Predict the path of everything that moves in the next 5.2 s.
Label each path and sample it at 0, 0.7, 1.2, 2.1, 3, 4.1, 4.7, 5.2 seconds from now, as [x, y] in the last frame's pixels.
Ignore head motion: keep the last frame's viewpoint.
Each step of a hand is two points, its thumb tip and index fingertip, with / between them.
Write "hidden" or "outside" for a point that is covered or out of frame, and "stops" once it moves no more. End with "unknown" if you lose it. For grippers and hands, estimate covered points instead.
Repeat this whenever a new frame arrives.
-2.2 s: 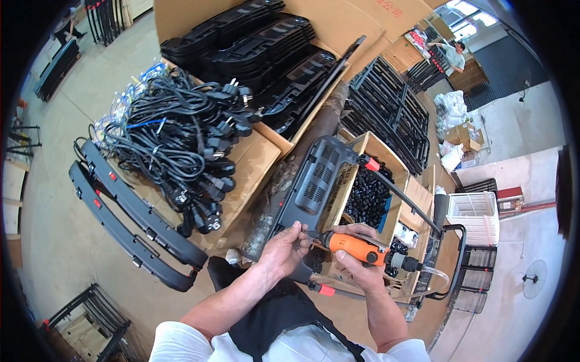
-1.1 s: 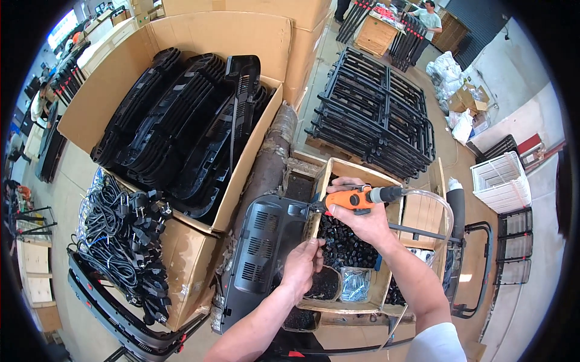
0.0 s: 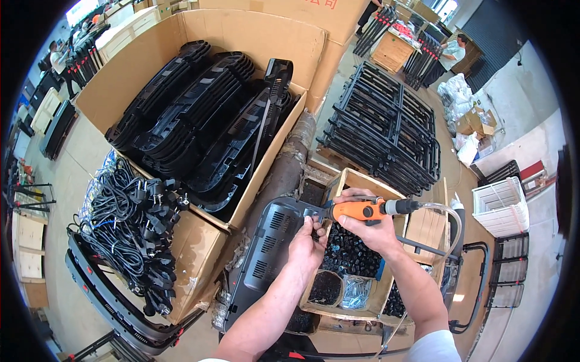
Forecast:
orange pneumatic screwdriver: [364, 210] [348, 196] [324, 187] [325, 208] [284, 213] [266, 195] [264, 195] [268, 201]
left hand: [307, 217]/[316, 219] [305, 211]/[316, 210] [304, 228]/[310, 227] [282, 221]/[292, 220] [270, 218]/[280, 215] [278, 201]/[274, 179] [275, 201]/[272, 183] [230, 204]/[235, 192]
right hand: [340, 219]/[345, 194] [329, 205]/[332, 180] [309, 201]/[311, 184] [308, 217]/[311, 189] [277, 222]/[281, 193] [259, 213]/[265, 195] stops

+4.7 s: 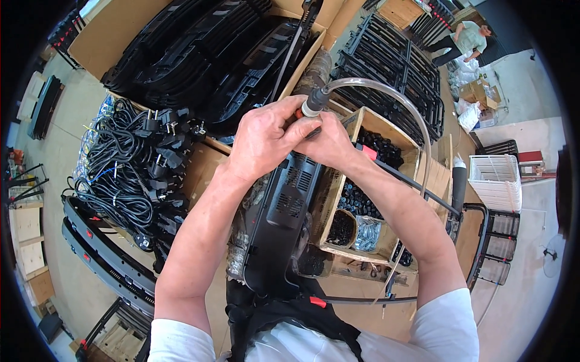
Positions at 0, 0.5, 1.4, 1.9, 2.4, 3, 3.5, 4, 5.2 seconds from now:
orange pneumatic screwdriver: [306, 112] [305, 123] [321, 117] [456, 267] [432, 247] [386, 194] stops
small black plastic knob: hidden hidden hidden hidden hidden hidden hidden [335, 227] [322, 257]
left hand: [311, 123]/[307, 106] [266, 122]/[267, 113] [283, 244]/[295, 244] [322, 255]/[317, 256] [341, 199]/[341, 188] [320, 181]/[319, 176] [337, 190]/[333, 185] [341, 231]/[336, 225] [328, 264]/[325, 254]
right hand: [286, 142]/[291, 122] [289, 145]/[289, 126] [298, 136]/[301, 109] [438, 259]/[454, 236] [414, 243]/[420, 229] [367, 194]/[365, 194] [355, 235]/[351, 229] [350, 232]/[353, 228] [342, 250]/[344, 246]

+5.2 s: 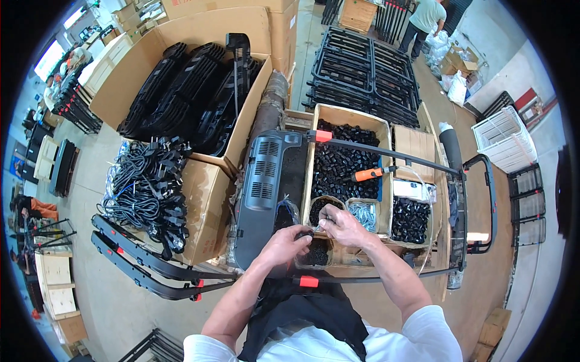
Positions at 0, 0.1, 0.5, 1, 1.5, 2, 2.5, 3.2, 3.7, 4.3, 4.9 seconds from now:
orange pneumatic screwdriver: [369, 174] [369, 174] [369, 174] [369, 174] [369, 174] [369, 174] [369, 174] [369, 174] [369, 174] [369, 174] [354, 174]
small black plastic knob: [305, 234] [302, 235] [291, 238] [262, 244] [260, 235] [258, 226] [263, 211] hidden hidden hidden hidden
silver bolt: [319, 226] [313, 230] [293, 233] [282, 229] [271, 225] [261, 221] hidden hidden hidden hidden hidden
left hand: [310, 239]/[310, 233] [308, 240]/[308, 234] [290, 238]/[296, 239] [255, 246]/[264, 247] [229, 254]/[234, 247] [254, 227]/[264, 225] [259, 207]/[271, 208] [269, 214]/[280, 216] [330, 219]/[337, 215] [321, 220]/[323, 216] [328, 202]/[333, 205]
right hand: [321, 223]/[323, 221] [317, 225]/[319, 223] [299, 236]/[296, 228] [265, 248]/[261, 239] [248, 235]/[245, 227] [261, 211]/[256, 203] [262, 214]/[262, 203] [255, 165]/[248, 154] [339, 189]/[340, 179] [367, 195]/[371, 189] [341, 177]/[349, 168]

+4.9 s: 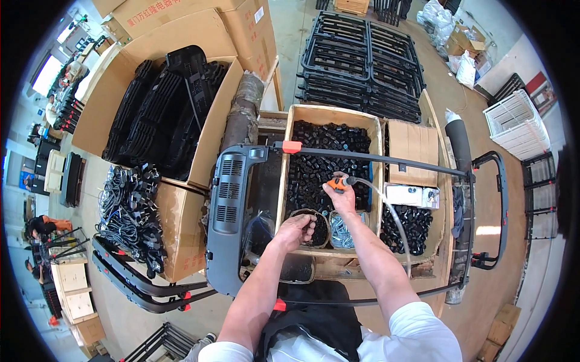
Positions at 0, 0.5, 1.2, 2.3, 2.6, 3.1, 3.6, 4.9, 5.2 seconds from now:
orange pneumatic screwdriver: [338, 184] [358, 204] [270, 209] [220, 164] [209, 162] [206, 155] [214, 195] [210, 208] [228, 262]
left hand: [309, 216]/[314, 219] [298, 215]/[306, 215] [240, 202]/[255, 199] [246, 211]/[256, 206] [243, 210]/[252, 207] [232, 200]/[242, 198] [224, 197]/[232, 195] [235, 243]/[244, 243] [229, 246]/[235, 246]
right hand: [324, 186]/[335, 174] [343, 206]/[351, 190] [263, 213]/[272, 186] [219, 171]/[227, 149] [212, 170]/[217, 149] [211, 171]/[215, 151] [214, 202]/[222, 174] [214, 215]/[217, 188] [227, 268]/[234, 237]

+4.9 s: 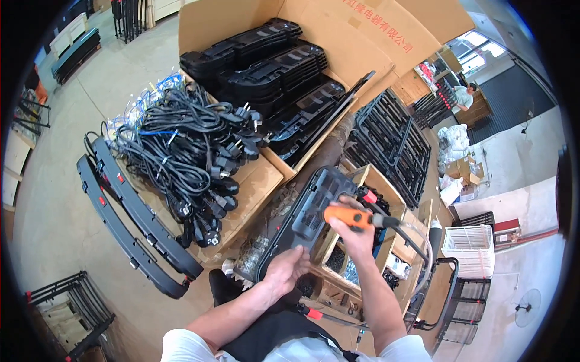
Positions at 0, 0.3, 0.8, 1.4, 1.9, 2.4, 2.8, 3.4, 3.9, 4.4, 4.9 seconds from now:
orange pneumatic screwdriver: [350, 217] [350, 267] [342, 283] [339, 281] [337, 279] [325, 262] [314, 255] [332, 284] [325, 284] [311, 277] [302, 277]
left hand: [298, 247]/[305, 250] [287, 247]/[296, 250] [280, 256]/[288, 258] [279, 253]/[289, 254] [279, 251]/[290, 250] [290, 262]/[300, 262] [290, 266]/[300, 266] [273, 259]/[284, 264] [277, 261]/[288, 259] [278, 258]/[287, 253] [279, 267]/[287, 264]
right hand: [332, 221]/[342, 200] [332, 271]/[345, 247] [325, 285]/[337, 260] [322, 284]/[336, 259] [320, 282]/[335, 256] [310, 264]/[324, 241] [300, 259]/[306, 242] [316, 285]/[328, 259] [308, 286]/[321, 261] [296, 278]/[308, 254] [289, 277]/[295, 260]

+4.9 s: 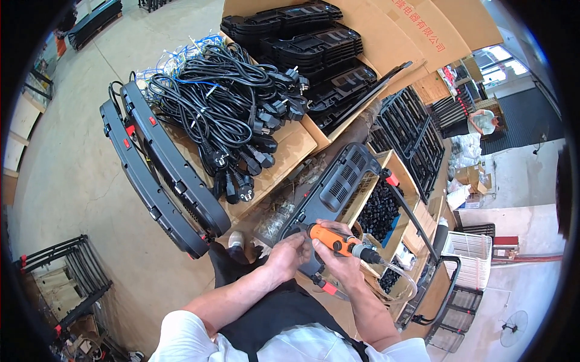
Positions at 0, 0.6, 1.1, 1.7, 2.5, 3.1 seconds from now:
orange pneumatic screwdriver: [334, 241] [410, 276] [411, 320] [394, 329] [348, 283] [348, 283]
black metal frame with gray vented cover and red clips: [333, 193] [333, 193] [333, 193] [333, 193] [301, 172] [319, 190]
left hand: [301, 235]/[309, 233] [323, 241]/[332, 245] [359, 251]/[356, 238] [350, 218]/[356, 193] [331, 282]/[318, 278] [338, 295]/[337, 287]
right hand: [316, 243]/[324, 226] [389, 279]/[404, 263] [385, 325]/[392, 321] [366, 336]/[366, 335] [330, 284]/[326, 280] [414, 219]/[414, 214]

